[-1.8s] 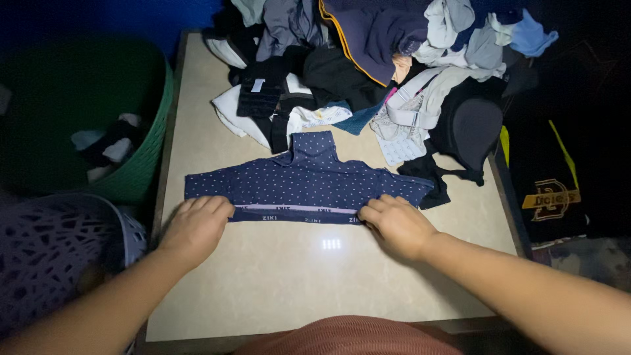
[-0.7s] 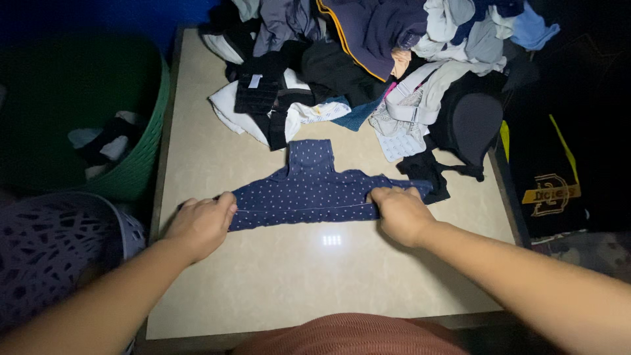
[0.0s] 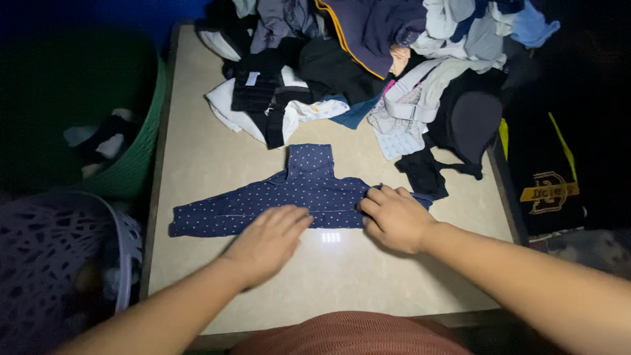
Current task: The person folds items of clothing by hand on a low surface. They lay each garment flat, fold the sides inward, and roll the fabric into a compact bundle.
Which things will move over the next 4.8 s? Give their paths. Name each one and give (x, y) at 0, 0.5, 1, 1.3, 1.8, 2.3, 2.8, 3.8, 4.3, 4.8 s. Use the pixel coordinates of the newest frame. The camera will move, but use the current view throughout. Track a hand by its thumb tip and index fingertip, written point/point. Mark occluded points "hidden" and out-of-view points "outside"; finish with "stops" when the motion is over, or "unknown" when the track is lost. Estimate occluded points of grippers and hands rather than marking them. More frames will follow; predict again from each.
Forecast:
navy polka-dot underwear: (308, 198) (305, 197) (301, 193) (296, 187) (293, 194) (295, 195) (302, 193) (299, 193) (295, 192) (311, 186)
left hand: (295, 242)/(307, 217) (311, 244)/(318, 211) (316, 246)/(322, 213) (317, 229)/(316, 201) (292, 209)/(289, 202) (279, 215)/(267, 210) (301, 219)/(293, 200) (253, 233)/(269, 213) (243, 203)/(252, 188) (295, 219)/(304, 195)
right hand: (370, 225)/(360, 208) (402, 225)/(377, 195) (372, 204)/(353, 185) (332, 211)/(310, 195) (323, 213)/(311, 189) (332, 238)/(300, 216) (330, 245)/(307, 222) (328, 244)/(293, 217) (325, 243)/(292, 217) (332, 242)/(309, 215)

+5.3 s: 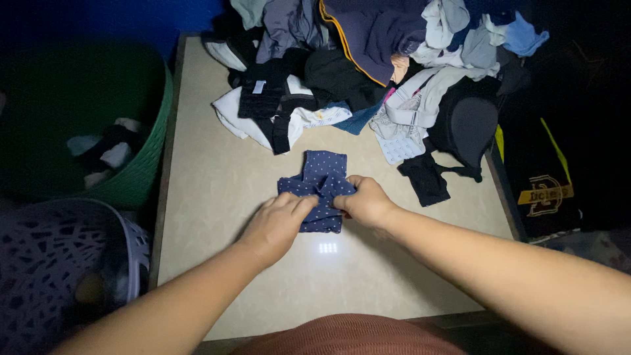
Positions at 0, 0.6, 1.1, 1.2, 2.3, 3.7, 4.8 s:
left hand: (294, 217)/(314, 200) (299, 206)/(291, 187) (287, 207)/(279, 207) (287, 207)/(279, 208) (312, 220)/(303, 198) (327, 237)/(332, 219) (305, 236)/(331, 220)
right hand: (330, 202)/(333, 196) (342, 189)/(344, 176) (333, 229)/(312, 213) (335, 229)/(311, 214) (346, 247)/(316, 218) (356, 214)/(350, 196) (353, 234)/(337, 205)

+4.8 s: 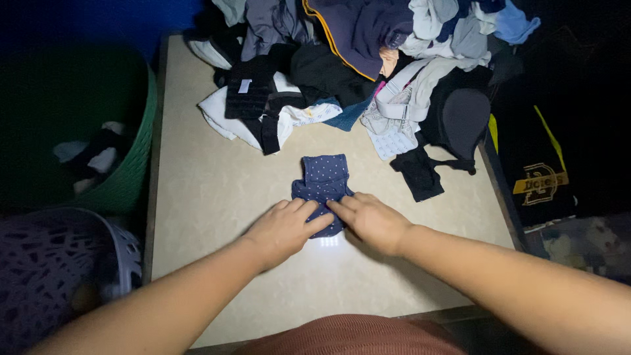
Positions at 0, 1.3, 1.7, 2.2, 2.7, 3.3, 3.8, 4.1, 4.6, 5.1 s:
navy polka-dot underwear: (322, 194) (316, 187) (313, 186) (307, 186) (316, 168) (331, 148) (338, 143) (342, 136) (356, 120) (369, 108)
left hand: (300, 236)/(326, 219) (307, 192)/(292, 186) (304, 188)/(293, 194) (287, 157)/(308, 181) (296, 141)/(310, 145) (323, 132)/(307, 109) (321, 123)/(331, 119) (327, 106)/(343, 109) (352, 94)/(369, 96) (345, 87)/(357, 92)
right hand: (349, 232)/(332, 203) (326, 213)/(319, 188) (332, 206)/(315, 184) (323, 184)/(310, 162) (334, 168)/(314, 152) (336, 141)/(346, 117) (339, 135)/(371, 108) (348, 124)/(371, 82) (360, 108)/(386, 72) (373, 100)/(364, 89)

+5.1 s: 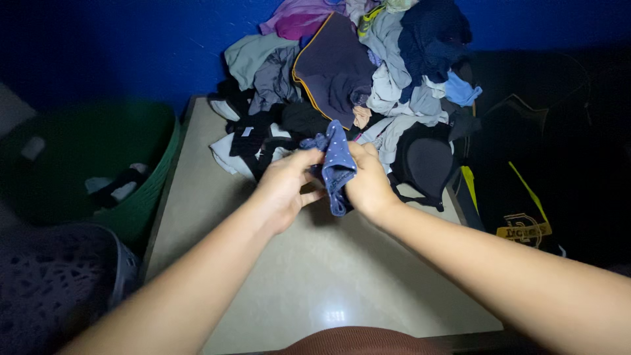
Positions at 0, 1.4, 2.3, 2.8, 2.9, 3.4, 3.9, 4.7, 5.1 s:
navy polka-dot underwear: (334, 168) (313, 183) (314, 157) (328, 153) (327, 155) (324, 158) (333, 151) (335, 154) (341, 158)
left hand: (312, 152)/(324, 156) (303, 159)/(292, 152) (311, 149)/(294, 147) (320, 153)/(308, 144) (322, 154)/(309, 146) (317, 141)/(310, 133) (329, 136)/(326, 134) (331, 140)/(328, 138) (340, 150)/(338, 143)
right hand: (337, 162)/(332, 155) (312, 163)/(314, 143) (317, 154)/(328, 149) (335, 138)/(353, 132) (337, 142)/(339, 135) (322, 148)/(334, 135) (335, 136)/(334, 134) (336, 139)/(330, 142) (346, 143)/(337, 132)

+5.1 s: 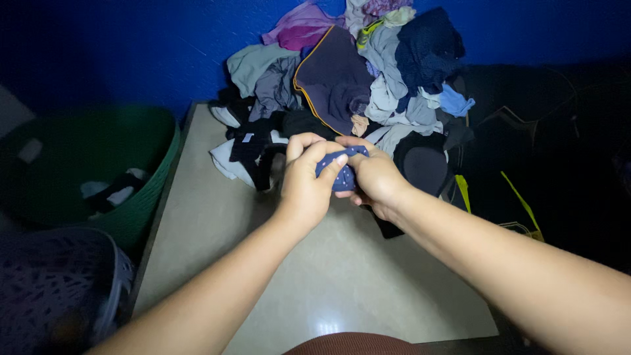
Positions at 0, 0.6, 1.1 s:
navy polka-dot underwear: (342, 168) (323, 165) (305, 165)
left hand: (342, 161)/(340, 153) (318, 152)/(305, 136) (284, 156)/(289, 136)
right hand: (347, 154)/(338, 143) (332, 158)/(323, 147) (315, 166)/(303, 150)

